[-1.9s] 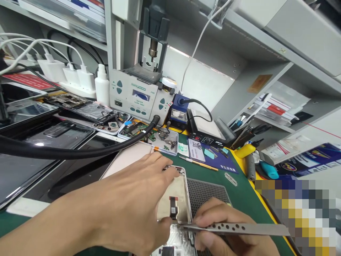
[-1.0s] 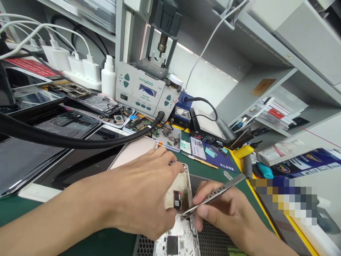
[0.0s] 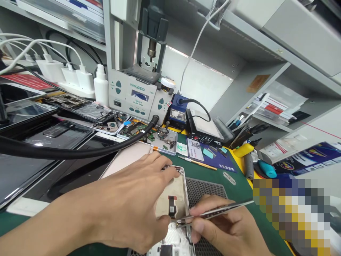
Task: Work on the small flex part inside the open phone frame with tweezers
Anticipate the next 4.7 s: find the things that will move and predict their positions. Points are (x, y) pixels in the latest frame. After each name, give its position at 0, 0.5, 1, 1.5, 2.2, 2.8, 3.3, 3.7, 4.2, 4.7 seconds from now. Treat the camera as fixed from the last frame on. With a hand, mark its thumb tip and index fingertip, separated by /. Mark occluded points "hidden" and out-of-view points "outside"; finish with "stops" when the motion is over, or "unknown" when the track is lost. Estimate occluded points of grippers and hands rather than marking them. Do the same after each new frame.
perforated metal tweezers: (215, 212) (218, 212) (217, 207) (221, 211) (195, 218) (195, 217) (206, 215) (206, 223) stops
left hand: (165, 216)/(176, 188) (165, 216)/(178, 184) (167, 220)/(175, 191) (166, 224)/(177, 186) (168, 223)/(173, 191) (166, 221)/(175, 193) stops
right hand: (193, 221)/(191, 216) (198, 222)/(194, 217) (195, 226)/(190, 218) (210, 226)/(218, 220) (206, 222)/(205, 237) (196, 225)/(193, 236) (195, 226)/(196, 232) (194, 227)/(203, 239) (193, 231)/(204, 239) (202, 229)/(210, 243)

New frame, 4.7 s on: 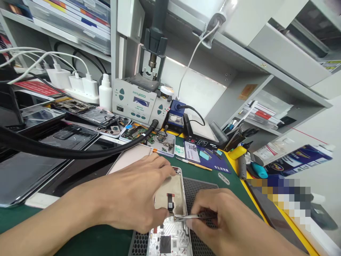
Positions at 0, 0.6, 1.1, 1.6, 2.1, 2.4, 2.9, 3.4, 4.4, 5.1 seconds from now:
left hand: (164, 213)/(177, 181) (163, 214)/(175, 184) (164, 215)/(176, 181) (164, 212)/(176, 180) (164, 212)/(177, 183) (162, 212)/(177, 182) (163, 210)/(172, 189) (162, 212)/(173, 188) (163, 210)/(176, 185) (163, 210)/(175, 185)
right hand: (197, 222)/(204, 234) (197, 226)/(198, 237) (196, 227)/(194, 235) (193, 221)/(201, 230) (196, 220)/(196, 224) (197, 221)/(196, 225) (196, 222)/(199, 233) (195, 225)/(189, 227) (194, 224)/(198, 230) (194, 225)/(200, 233)

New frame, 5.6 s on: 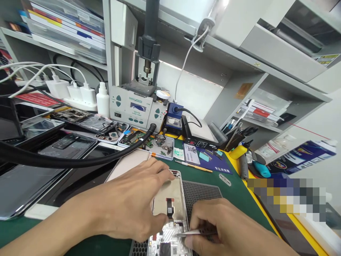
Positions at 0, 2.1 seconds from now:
left hand: (163, 217)/(171, 193) (165, 217)/(176, 185)

